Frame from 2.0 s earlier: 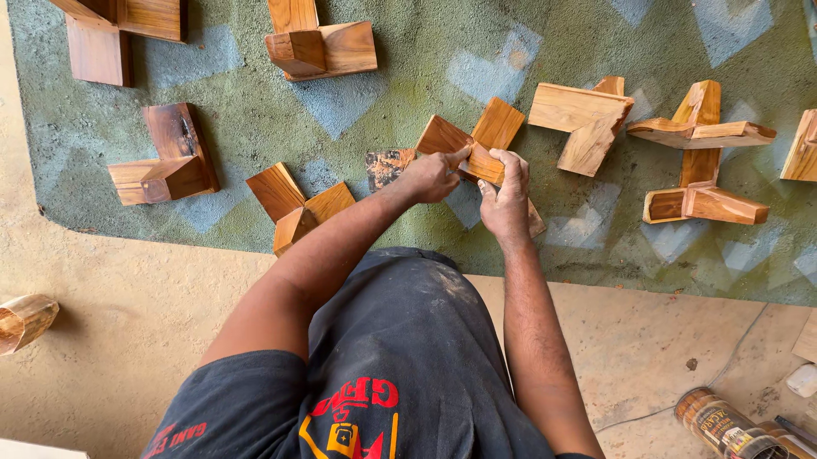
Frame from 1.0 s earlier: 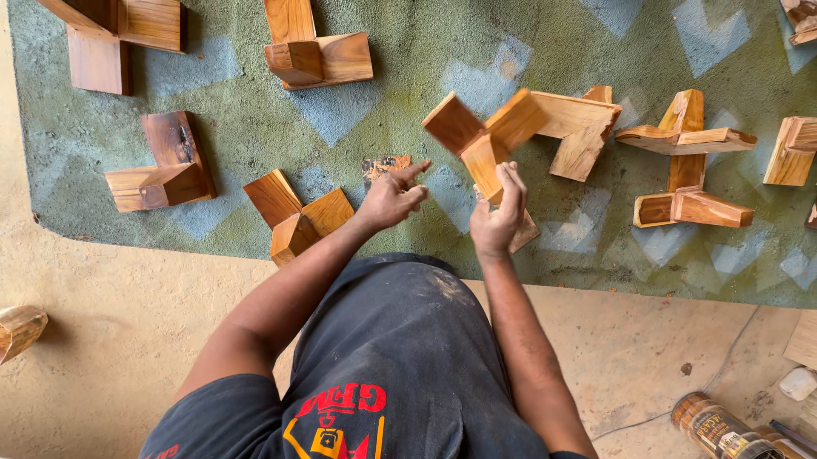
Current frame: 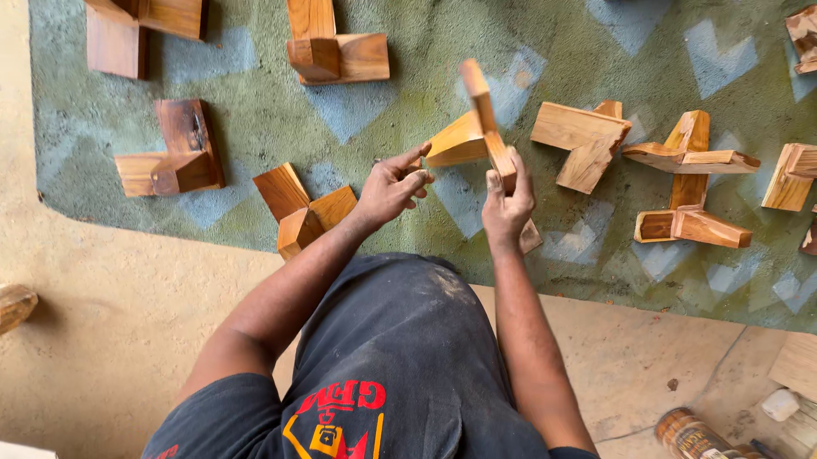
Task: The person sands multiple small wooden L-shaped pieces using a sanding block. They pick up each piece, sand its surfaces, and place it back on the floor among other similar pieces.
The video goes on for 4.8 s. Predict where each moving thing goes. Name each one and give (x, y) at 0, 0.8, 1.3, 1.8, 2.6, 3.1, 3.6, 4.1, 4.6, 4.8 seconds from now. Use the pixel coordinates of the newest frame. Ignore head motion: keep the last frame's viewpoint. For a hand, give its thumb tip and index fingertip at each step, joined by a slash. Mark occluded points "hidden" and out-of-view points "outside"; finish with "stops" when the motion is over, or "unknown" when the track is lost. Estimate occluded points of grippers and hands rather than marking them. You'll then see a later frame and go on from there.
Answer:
L-shaped wooden bracket with long tapered leg: (477, 131) (472, 155) (470, 154) (471, 155) (489, 154) stops
left hand: (426, 171)/(428, 139) (467, 191)/(476, 156) (454, 203)/(468, 167) (457, 189)/(466, 146) (404, 185)/(414, 157) (404, 205)/(412, 169) (458, 184)/(470, 151) (482, 205)/(489, 157) (493, 196)/(496, 140) (480, 223)/(490, 182)
right hand: (488, 166)/(508, 144) (462, 191)/(485, 168) (466, 200)/(483, 170) (464, 198)/(479, 173) (503, 175)/(530, 138) (529, 134)/(530, 114) (550, 124)/(523, 109) (542, 122)/(514, 112) stops

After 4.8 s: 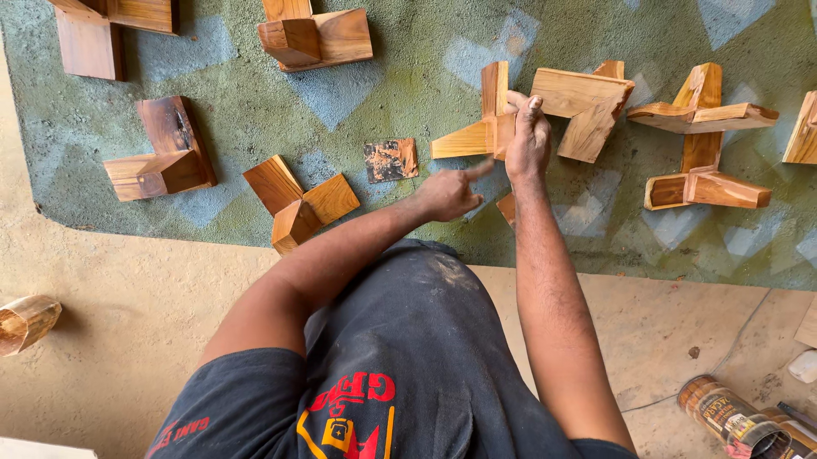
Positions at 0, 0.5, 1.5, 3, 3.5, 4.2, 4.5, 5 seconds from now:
L-shaped wooden bracket with long tapered leg: (486, 126) (488, 126) (490, 123) (491, 140) stops
left hand: (482, 201)/(490, 157) (502, 197)/(508, 149) (480, 166)/(485, 125) (473, 153)/(493, 121) (490, 148)/(510, 124) (461, 173)/(485, 149) (475, 152)/(506, 128) (483, 157)/(503, 133)
right hand: (538, 86)/(506, 82) (540, 84)/(508, 82) (526, 88)/(505, 87) (508, 152)/(524, 129) stops

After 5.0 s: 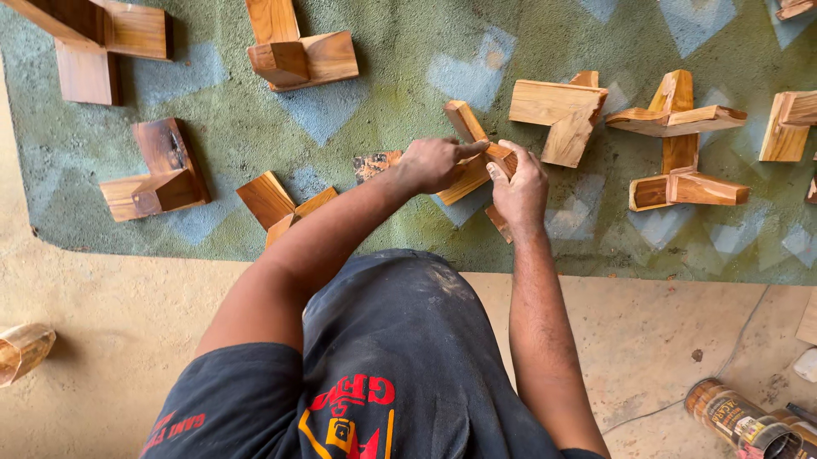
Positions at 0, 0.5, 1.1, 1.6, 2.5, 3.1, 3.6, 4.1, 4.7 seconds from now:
L-shaped wooden bracket with long tapered leg: (476, 156) (474, 153) (499, 153) (508, 161) (503, 142) (477, 114) (487, 105) (484, 127) (498, 169)
left hand: (470, 167)/(489, 143) (430, 168)/(446, 146) (401, 166)/(402, 131) (418, 173)/(420, 138) (425, 201)/(430, 175) (405, 200)/(406, 177) (403, 199)/(405, 175) (411, 199)/(411, 176) (395, 171)/(402, 149)
right hand: (490, 166)/(505, 142) (493, 166)/(507, 144) (538, 150)/(551, 136) (587, 141)/(568, 132) (568, 153)/(552, 143) (506, 121)/(502, 120) (498, 141)/(502, 130) (471, 158)/(482, 162) (488, 173)/(496, 155)

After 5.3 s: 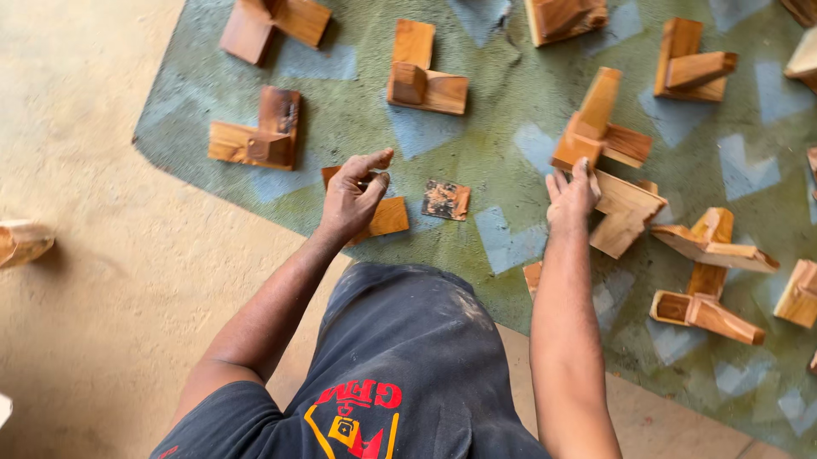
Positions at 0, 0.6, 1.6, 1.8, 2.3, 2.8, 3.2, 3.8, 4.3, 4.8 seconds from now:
L-shaped wooden bracket with long tapered leg: (594, 130) (606, 148) stops
L-shaped wooden bracket with short pale-sided leg: (371, 212) (350, 207) (544, 247) (544, 245) (542, 245) (547, 227) (545, 226) (543, 223) (543, 232) (538, 235)
left hand: (386, 176)/(390, 153) (319, 173)/(305, 148) (490, 230)/(516, 220) (499, 243)/(523, 229) (495, 248)/(517, 228) (489, 238)/(517, 216) (485, 246)/(516, 231) (474, 253)/(501, 246) (450, 247)/(465, 202) (456, 207)/(433, 215)
right hand: (584, 149)/(586, 149) (336, 255)/(326, 211) (595, 242)/(573, 235) (597, 243)/(575, 235) (594, 244)/(577, 234) (594, 202)/(581, 201) (587, 199)/(579, 202) (591, 198)/(584, 203) (593, 215)/(580, 216) (575, 225)/(570, 222)

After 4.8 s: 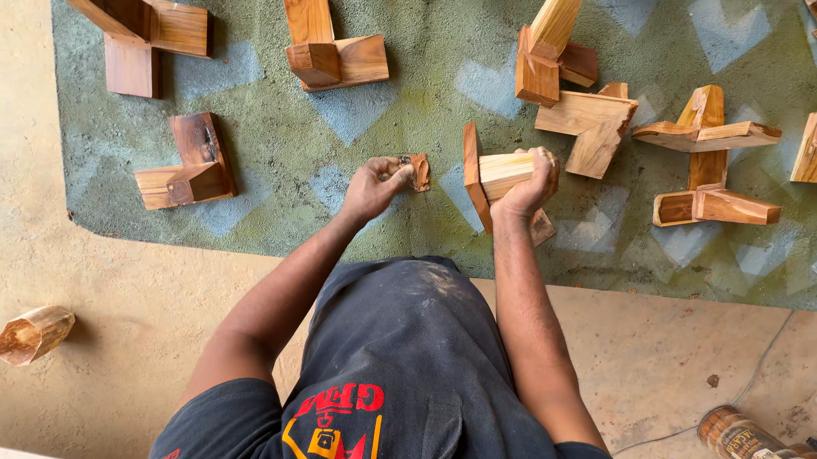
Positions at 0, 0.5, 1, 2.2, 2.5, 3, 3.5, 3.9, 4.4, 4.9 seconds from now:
L-shaped wooden bracket with short pale-sided leg: (494, 173) (469, 146) stops
left hand: (418, 166)/(401, 181) (443, 149)/(440, 149) (444, 156)/(458, 137) (434, 179)/(449, 155) (439, 156)/(446, 138) (439, 169)/(448, 146) (423, 166)/(446, 145) (429, 169)/(450, 136) (441, 148)/(453, 130) (427, 173)/(447, 154)
right hand: (545, 147)/(540, 144) (488, 142)/(489, 131) (490, 142)/(490, 131) (484, 143)/(486, 133) (482, 141)/(484, 129) stops

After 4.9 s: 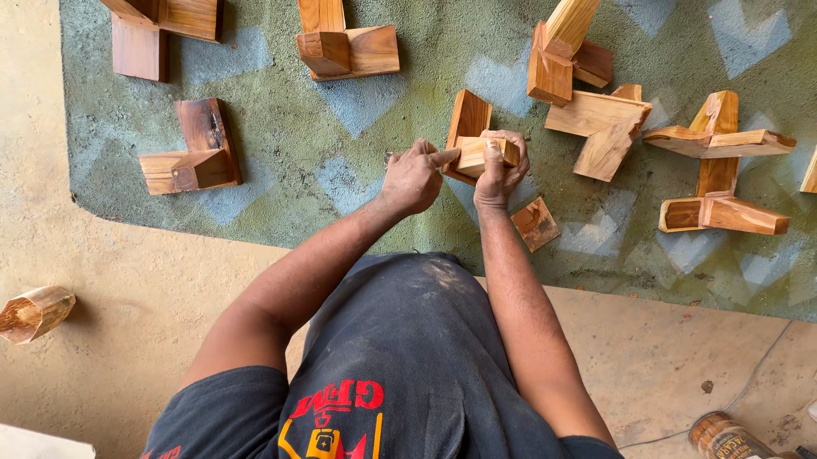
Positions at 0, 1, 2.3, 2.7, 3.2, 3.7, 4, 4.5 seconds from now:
left hand: (434, 170)/(455, 151) (439, 162)/(468, 118) (440, 174)/(461, 142) (437, 187)/(463, 165) (431, 188)/(441, 175) (445, 190)/(457, 147) (442, 201)/(462, 169) (450, 175)/(459, 127)
right hand: (491, 136)/(494, 128) (522, 106)/(524, 112) (516, 115)/(520, 119) (521, 113)/(525, 116) (512, 111)/(516, 116) (517, 112)/(518, 118) (529, 108)/(532, 112) (520, 113)/(522, 118)

